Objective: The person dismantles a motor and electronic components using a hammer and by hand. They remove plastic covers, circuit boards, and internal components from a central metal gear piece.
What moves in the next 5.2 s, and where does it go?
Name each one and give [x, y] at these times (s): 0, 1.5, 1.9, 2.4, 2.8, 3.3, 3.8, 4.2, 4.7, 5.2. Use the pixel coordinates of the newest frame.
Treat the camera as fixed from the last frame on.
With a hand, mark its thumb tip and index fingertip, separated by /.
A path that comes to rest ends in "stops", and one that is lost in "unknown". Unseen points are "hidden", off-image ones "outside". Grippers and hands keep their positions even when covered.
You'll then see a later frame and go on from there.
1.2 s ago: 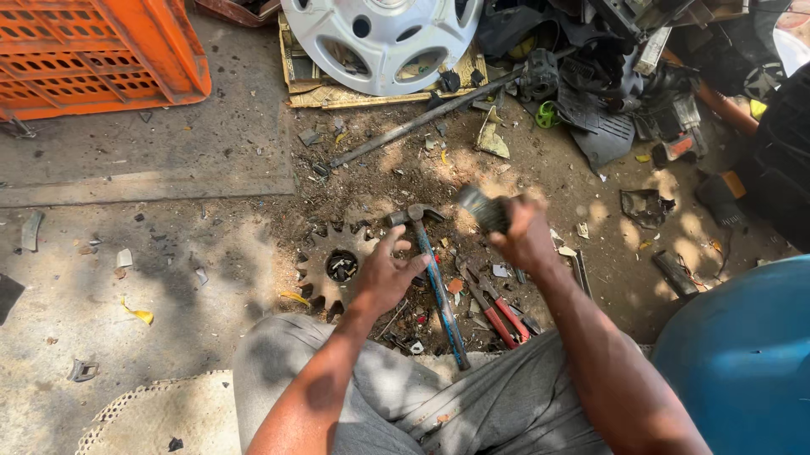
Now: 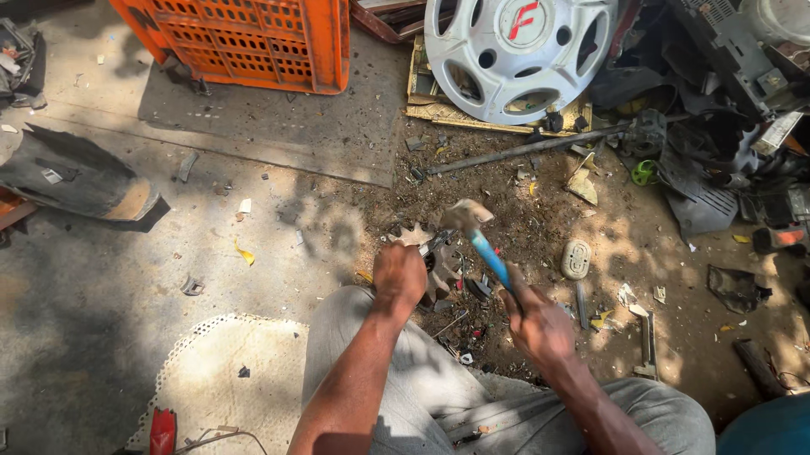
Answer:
claw hammer with blue handle: [494, 262] [469, 264] [522, 273] [509, 273] [508, 280] [510, 274] [481, 265] [478, 269] [527, 280] [546, 280]
black remote control casing: [428, 246] [425, 237] [443, 215] [468, 245] [445, 244] [426, 240] [424, 249] [417, 243] [470, 244] [510, 267]
left hand: [413, 255]/[409, 260] [415, 242]/[416, 250] [437, 247]/[425, 256] [479, 274]/[474, 264] [412, 256]/[416, 256] [390, 245]/[393, 261] [392, 249]/[395, 261] [396, 247]/[399, 256] [454, 269]/[447, 263] [504, 295]/[483, 280]
right hand: [505, 289]/[512, 257] [498, 286]/[503, 257] [515, 282]/[513, 274] [485, 284]/[488, 265] [496, 273]/[512, 254] [505, 280]/[499, 283] [493, 306]/[496, 280] [489, 310]/[499, 279] [513, 283]/[518, 281] [521, 281]/[514, 265]

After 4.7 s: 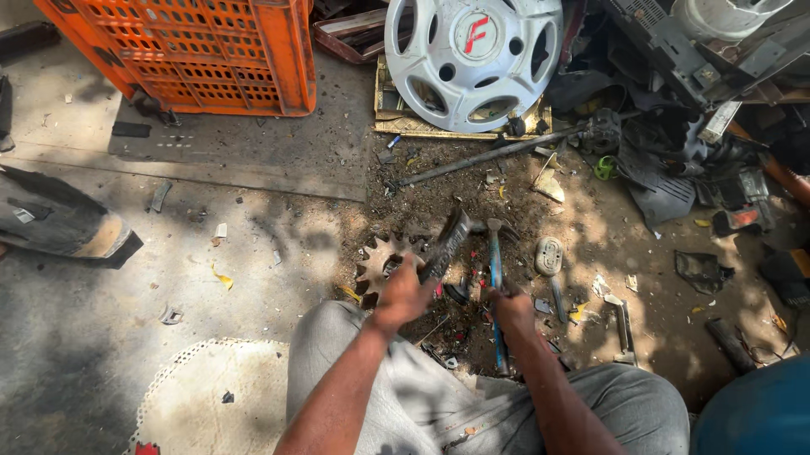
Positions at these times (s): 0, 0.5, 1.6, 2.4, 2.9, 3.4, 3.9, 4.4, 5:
black remote control casing: [443, 250] [483, 269] [461, 257] [457, 258] [451, 248] [457, 246] [461, 247] [374, 228] [380, 228]
long green circuit board: hidden hidden hidden hidden [477, 278] [467, 285] [472, 274] [539, 276] hidden
left hand: [428, 276]/[422, 270] [478, 297]/[459, 285] [476, 296]/[480, 280] [461, 289]/[454, 280] [458, 285]/[456, 272] [464, 280]/[459, 273] [456, 284]/[453, 272] [394, 245]/[386, 237] [393, 243]/[385, 232]
right hand: [490, 285]/[495, 283] [493, 282]/[487, 267] [485, 277]/[481, 261] [491, 280]/[477, 282] [476, 290]/[489, 271] [461, 299]/[477, 267] [465, 302]/[483, 267] [540, 274]/[555, 259] [453, 290]/[462, 275]

